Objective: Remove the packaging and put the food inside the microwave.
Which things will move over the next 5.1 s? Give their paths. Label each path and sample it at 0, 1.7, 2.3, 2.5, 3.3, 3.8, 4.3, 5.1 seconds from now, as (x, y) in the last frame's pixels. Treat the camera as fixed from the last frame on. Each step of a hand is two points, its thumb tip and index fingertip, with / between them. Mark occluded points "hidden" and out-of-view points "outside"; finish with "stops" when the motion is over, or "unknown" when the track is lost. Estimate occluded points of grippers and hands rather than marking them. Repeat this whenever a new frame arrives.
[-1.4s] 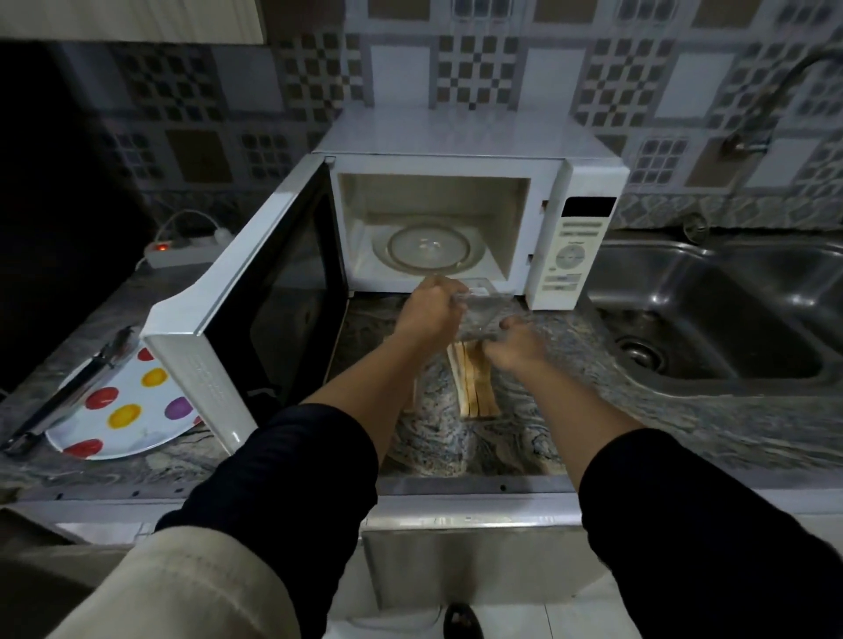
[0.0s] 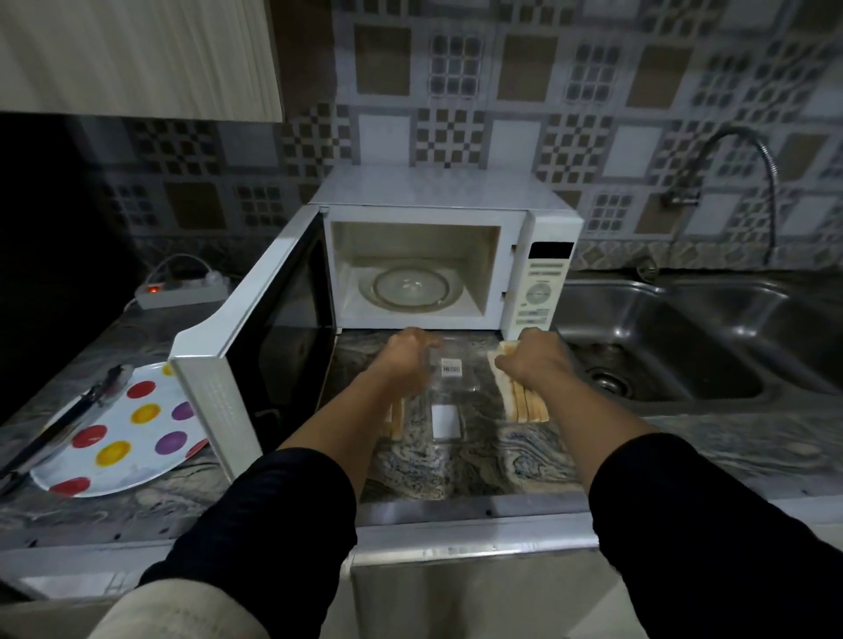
sandwich with pale bread slices: (522, 393) (434, 292) (432, 278) stops
sandwich with yellow filling: (394, 419) (394, 419) (394, 419) (394, 419) (394, 419) (387, 393) stops
clear plastic sandwich box: (396, 419) (396, 419) (396, 419) (396, 419) (385, 396) stops
left hand: (420, 363)/(436, 338) (401, 237)/(392, 204) (401, 247)/(384, 214) (372, 307)/(361, 290) (352, 425)/(343, 416) (366, 437)/(345, 422) (384, 442)/(345, 418) (382, 444)/(347, 417)
right hand: (499, 355)/(520, 350) (422, 261)/(430, 256) (424, 255)/(432, 249) (402, 307)/(405, 303) (391, 427)/(392, 429) (395, 427)/(390, 432) (402, 435)/(390, 425) (399, 440)/(395, 433)

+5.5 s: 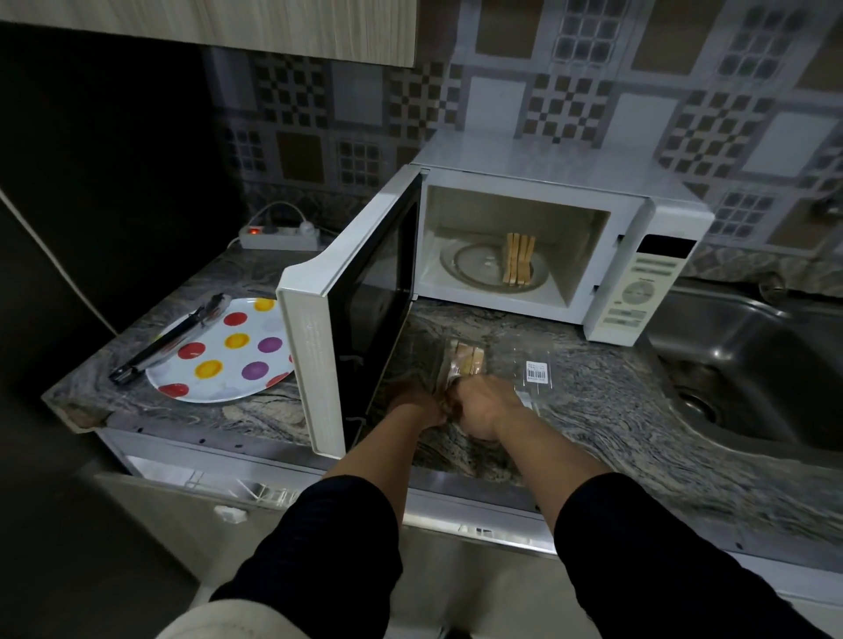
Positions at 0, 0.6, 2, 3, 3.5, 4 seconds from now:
clear plastic sandwich box: (460, 369) (459, 366) (441, 359) (466, 310) stops
left hand: (445, 410)/(412, 378) (444, 413)/(442, 415) (425, 402)/(435, 404) (450, 282)/(454, 286) (436, 289)/(444, 283) (447, 281)/(443, 295)
right hand: (463, 413)/(460, 403) (464, 405)/(458, 400) (453, 377)/(448, 375) (473, 315)/(475, 326) unknown

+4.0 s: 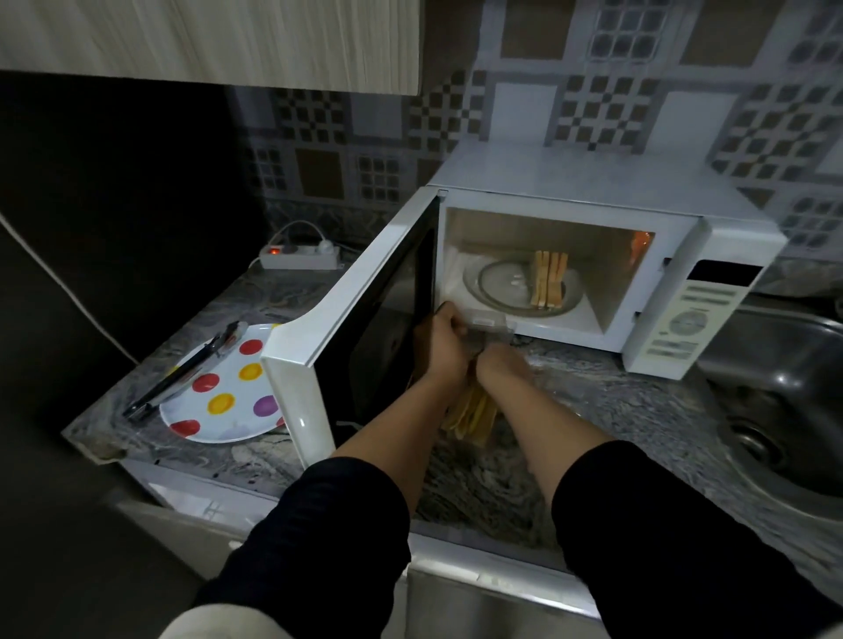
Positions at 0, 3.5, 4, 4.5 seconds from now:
sandwich with yellow filling: (473, 411) (508, 286) (514, 274) (514, 274)
clear plastic sandwich box: (482, 345) (453, 399) (453, 399) (466, 404)
left hand: (466, 317)/(462, 332) (496, 227)/(486, 200) unknown
right hand: (497, 350)/(494, 357) (514, 239)/(517, 232) (510, 334)/(511, 330) (505, 402)/(501, 400)

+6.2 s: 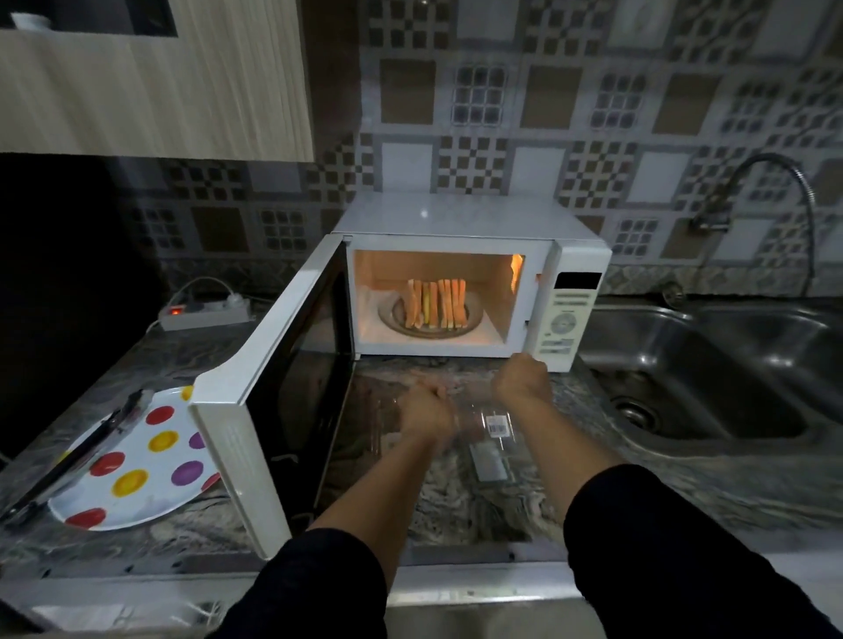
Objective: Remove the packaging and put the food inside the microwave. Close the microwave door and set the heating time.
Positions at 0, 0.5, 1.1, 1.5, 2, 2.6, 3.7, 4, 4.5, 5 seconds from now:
clear plastic sandwich box: (486, 424) (487, 444) (485, 437) (487, 420) (485, 415) (511, 267) (474, 205) (482, 204) stops
clear plastic sandwich box: (387, 424) (387, 424) (387, 424) (387, 424) (404, 416) (407, 242) (419, 189) (416, 200) stops
white microwave door with dark window: (292, 382) (292, 382) (292, 382) (292, 382) (292, 382) (292, 382) (292, 382) (292, 382) (292, 382) (311, 395)
left hand: (434, 389)/(443, 395) (451, 439)/(448, 444) (456, 436)/(450, 452) (437, 418)/(372, 416) (441, 421)/(407, 434) (438, 268)/(375, 260) (444, 197)/(390, 187) (450, 190)/(386, 181) (316, 204)/(302, 228) (280, 245)/(284, 292)
right hand: (518, 374)/(519, 371) (516, 439)/(519, 439) (508, 443)/(507, 448) (460, 413)/(500, 375) (465, 421)/(508, 373) (482, 287)/(547, 221) (461, 195)/(498, 161) (468, 175)/(508, 145) (377, 228)/(384, 216) (304, 321)/(316, 341)

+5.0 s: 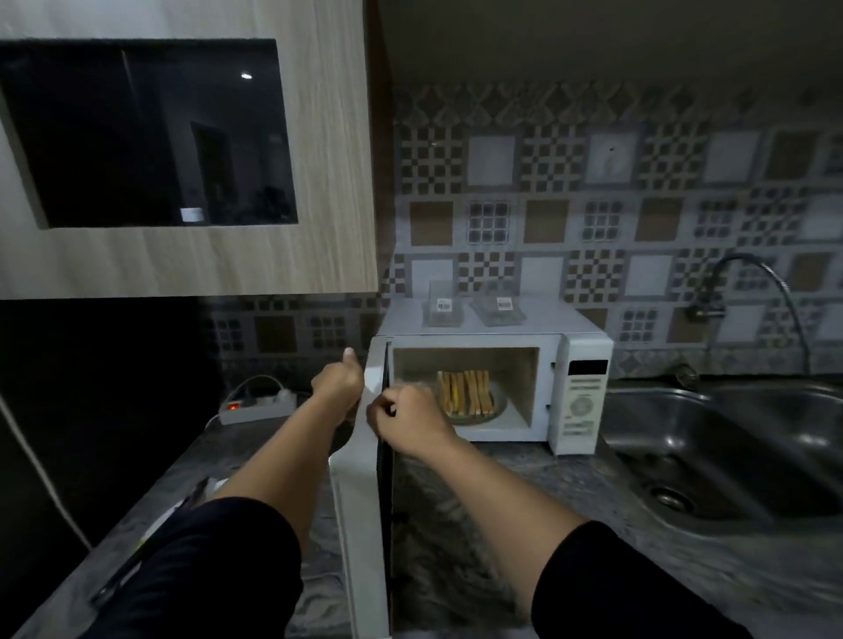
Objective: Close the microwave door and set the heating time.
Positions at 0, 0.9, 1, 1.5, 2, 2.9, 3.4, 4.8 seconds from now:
white microwave door with dark window: (369, 474) (483, 419) (483, 414) (477, 400) (473, 398) stops
left hand: (348, 350)/(346, 386) (486, 371)/(471, 347) (498, 370)/(483, 337) (501, 368)/(486, 325) (495, 362)/(485, 323) (501, 378)/(488, 333) (533, 507)/(487, 478) (526, 515)/(489, 472)
right hand: (371, 409)/(379, 425) (533, 372)/(529, 364) (535, 363)/(533, 355) (530, 358)/(537, 326) (530, 356)/(533, 327) (536, 364)/(543, 328) (562, 441)/(575, 432) (583, 427)/(596, 432)

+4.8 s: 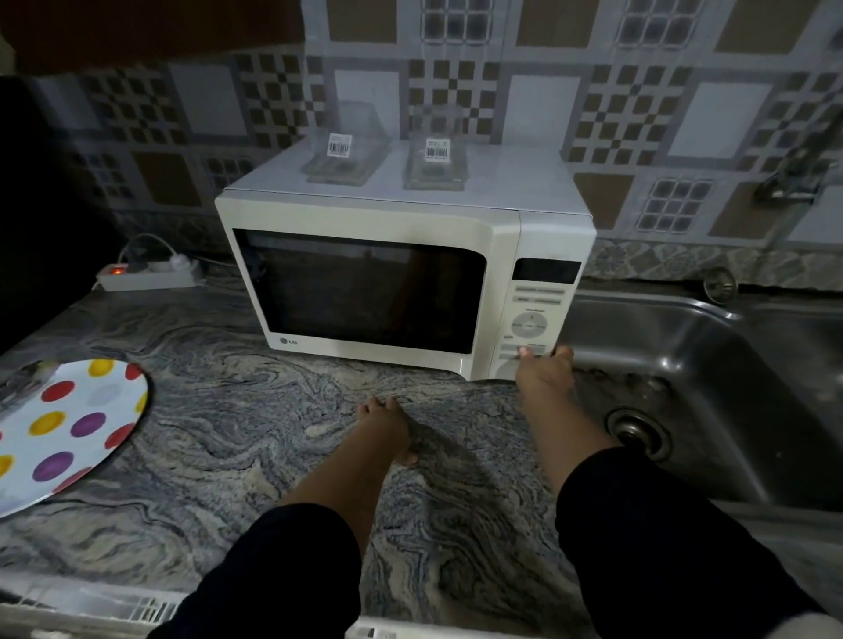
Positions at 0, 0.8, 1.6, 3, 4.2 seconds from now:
left hand: (414, 452)/(387, 390) (417, 450)/(388, 390) (337, 493)/(338, 463) stops
right hand: (525, 349)/(544, 355) (533, 325)/(553, 338) (413, 508)/(439, 481) (426, 511)/(441, 501) (425, 513)/(442, 501)

